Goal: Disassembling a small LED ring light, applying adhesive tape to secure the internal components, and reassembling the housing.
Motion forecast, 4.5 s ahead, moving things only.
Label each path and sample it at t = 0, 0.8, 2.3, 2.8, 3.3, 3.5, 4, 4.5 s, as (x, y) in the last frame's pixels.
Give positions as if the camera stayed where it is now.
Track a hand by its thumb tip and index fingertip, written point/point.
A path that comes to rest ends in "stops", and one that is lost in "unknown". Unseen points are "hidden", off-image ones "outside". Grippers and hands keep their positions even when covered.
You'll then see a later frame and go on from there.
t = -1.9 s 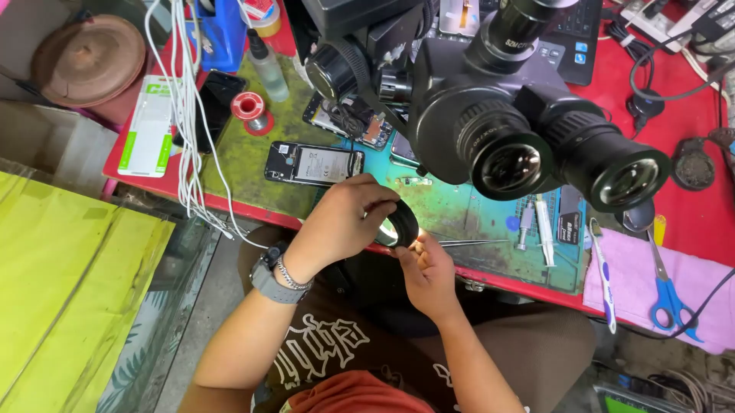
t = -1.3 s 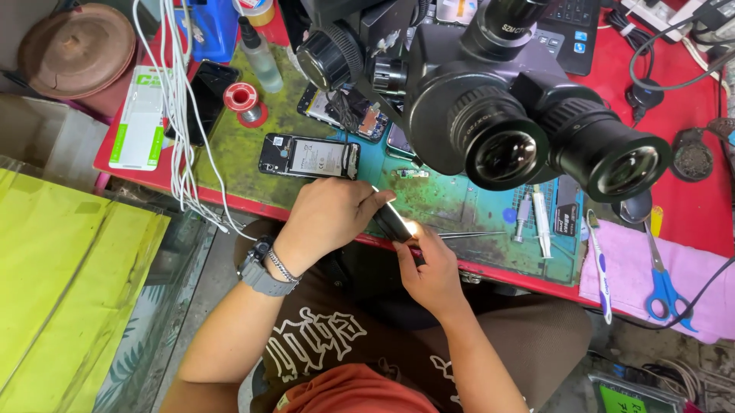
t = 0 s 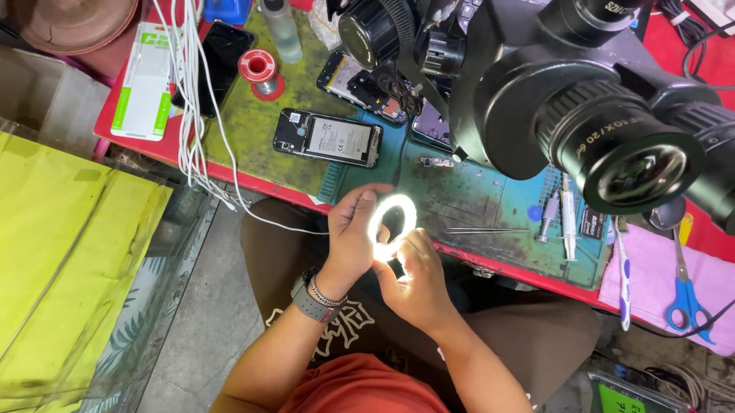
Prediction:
black LED ring light: (392, 225) (393, 219) (402, 211) (405, 211) (398, 211) (386, 206) (387, 219) (394, 233)
left hand: (370, 192)/(388, 186) (396, 199)/(402, 187) (393, 200)/(383, 231) (396, 197)/(385, 232) (378, 182)/(376, 216) (361, 178)/(371, 209) (373, 198)/(377, 227) (378, 225)/(375, 251)
right hand: (370, 259)/(396, 264) (382, 258)/(400, 258) (392, 248)/(400, 248) (396, 250)/(407, 257) (385, 246)/(396, 246) (371, 255)/(386, 241) (408, 223)/(420, 199) (406, 221)/(411, 235)

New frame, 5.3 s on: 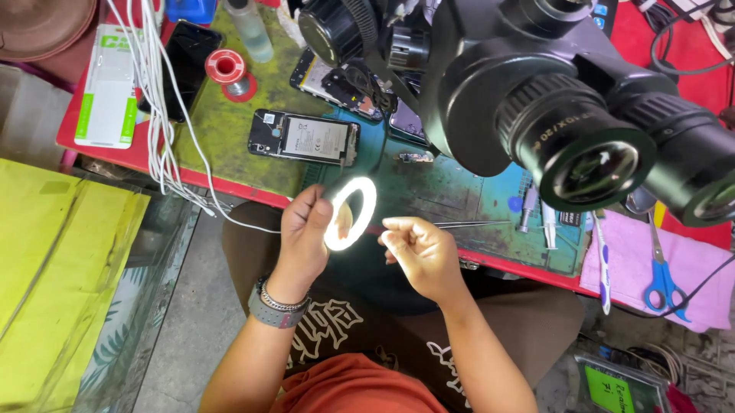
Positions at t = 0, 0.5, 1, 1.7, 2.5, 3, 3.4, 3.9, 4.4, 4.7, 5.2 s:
black LED ring light: (348, 213) (359, 203) (367, 215) (370, 217) (368, 210) (369, 211) (369, 219) (364, 217) (364, 215) (364, 209) (367, 219)
metal tweezers: (469, 224) (458, 229) (388, 270) (367, 271) (367, 269) (367, 267) (361, 272) (354, 278) (355, 277) stops
left hand: (328, 198)/(339, 215) (327, 190)/(347, 211) (332, 193)/(354, 228) (343, 210)/(352, 230) (333, 203)/(359, 225) (339, 216)/(361, 222) (325, 217)/(356, 232) (316, 219)/(352, 233) (320, 217)/(351, 229) (324, 218)/(356, 224) (329, 218)/(351, 232)
right hand: (388, 236)/(384, 228) (469, 233)/(467, 226) (410, 278)/(412, 282) (382, 274)/(395, 289) (373, 277)/(385, 290) (373, 275)/(388, 288) (365, 281)/(380, 295) (358, 289)/(372, 302) (358, 286)/(373, 300) (361, 283)/(374, 295) (368, 280)/(385, 293)

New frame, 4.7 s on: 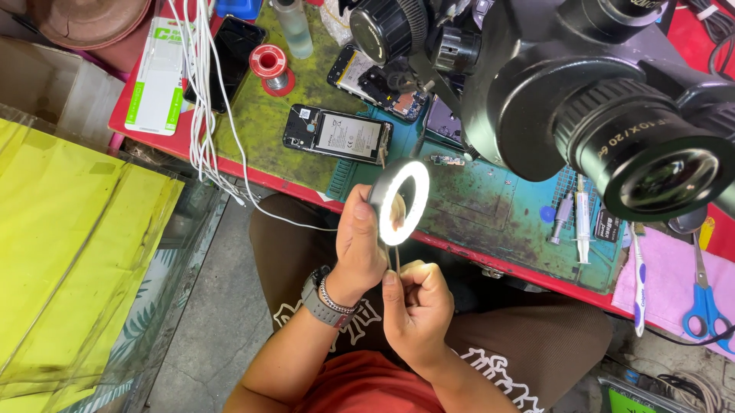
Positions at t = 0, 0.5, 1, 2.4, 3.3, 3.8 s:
black LED ring light: (401, 202) (402, 212) (402, 208) (404, 196) (415, 217) (413, 211)

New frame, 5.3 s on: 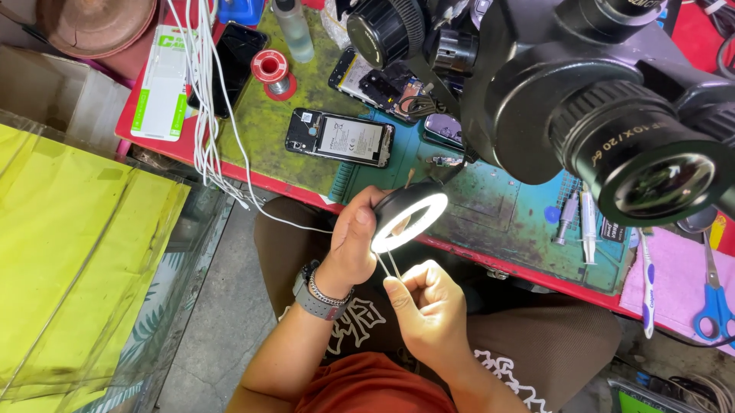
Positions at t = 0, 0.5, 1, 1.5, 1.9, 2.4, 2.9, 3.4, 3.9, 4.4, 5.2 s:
black LED ring light: (409, 218) (410, 207) (409, 204) (409, 213) (408, 220) (410, 208) (411, 205) (396, 203) (397, 196) (428, 217) (408, 248)
metal tweezers: (390, 267) (397, 266) (399, 264) (399, 265) (394, 260) (400, 259) (402, 257) (425, 262) (477, 246) (523, 231) (523, 231)
left hand: (364, 212)/(393, 225) (366, 206)/(394, 217) (365, 205)/(398, 216) (371, 207)/(393, 224) (379, 211)/(393, 229) (373, 190)/(397, 213) (371, 179)/(395, 213) (357, 186)/(386, 185) (402, 229)/(394, 200) (440, 256)/(412, 242) outside
right hand: (390, 280)/(405, 298) (394, 280)/(407, 295) (397, 277)/(410, 293) (402, 280)/(417, 296) (396, 271)/(418, 288) (398, 271)/(418, 288) (401, 267)/(419, 279) (425, 278)/(441, 291) (528, 225)/(533, 235) (463, 232)/(457, 175) (423, 265)/(418, 203)

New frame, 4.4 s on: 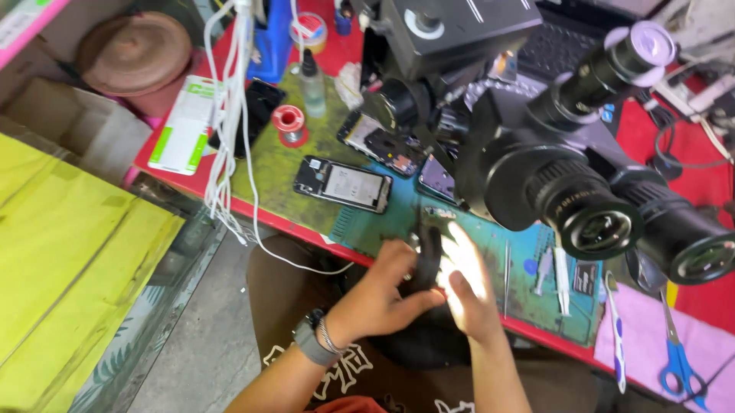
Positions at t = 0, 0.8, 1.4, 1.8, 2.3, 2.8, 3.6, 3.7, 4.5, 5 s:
black LED ring light: (428, 259) (408, 288) (413, 297) (416, 299) (440, 300) (430, 295) (424, 283) (424, 284) (387, 272) (395, 261)
metal tweezers: (506, 275) (506, 275) (506, 275) (506, 275) (506, 275) (506, 275) (506, 275) (506, 275) (506, 275) (495, 298)
left hand: (440, 294)/(415, 280) (462, 71)/outside (473, 63)/outside (472, 64)/outside (401, 285)/(410, 271) (395, 296)/(413, 273) (440, 321)/(437, 312) (439, 321)/(435, 316) (389, 299)/(389, 312) (380, 275)/(388, 284)
right hand: (459, 274)/(452, 226) (423, 303)/(416, 248) (428, 309)/(418, 254) (434, 306)/(422, 258) (409, 328)/(468, 252) (466, 313)/(453, 279) (447, 316)/(453, 272) (446, 318)/(451, 273) (462, 304)/(456, 306) (513, 291)/(522, 305)

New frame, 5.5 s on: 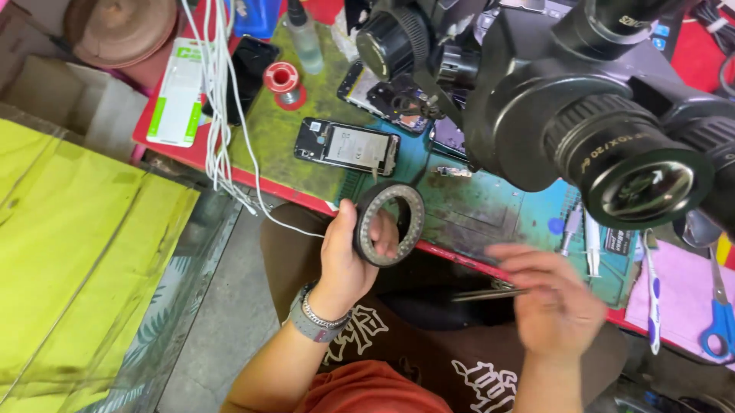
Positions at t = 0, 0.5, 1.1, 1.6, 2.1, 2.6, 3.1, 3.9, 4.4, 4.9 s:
black LED ring light: (389, 224) (382, 228) (382, 221) (401, 229) (413, 220) (406, 214) (405, 216) (399, 210) stops
metal tweezers: (491, 295) (384, 271) (383, 271) (389, 294) (383, 275) (383, 271) (384, 271) (386, 266) stops
left hand: (346, 203)/(379, 243) (343, 207)/(376, 250) (354, 229)/(383, 249) (385, 256)/(396, 273) (398, 234)/(414, 244) (376, 214)/(394, 236) (370, 209)/(396, 231) (371, 214)/(396, 222) (366, 217)/(395, 220) (353, 200)/(389, 215)
right hand: (536, 290)/(511, 279) (401, 292)/(387, 266) (416, 292)/(395, 271) (386, 307)/(406, 325) (384, 283)/(402, 325) (385, 285)/(387, 308) (387, 286)/(384, 300) (387, 282)/(385, 297) (386, 281)/(384, 298) (384, 280)/(379, 308)

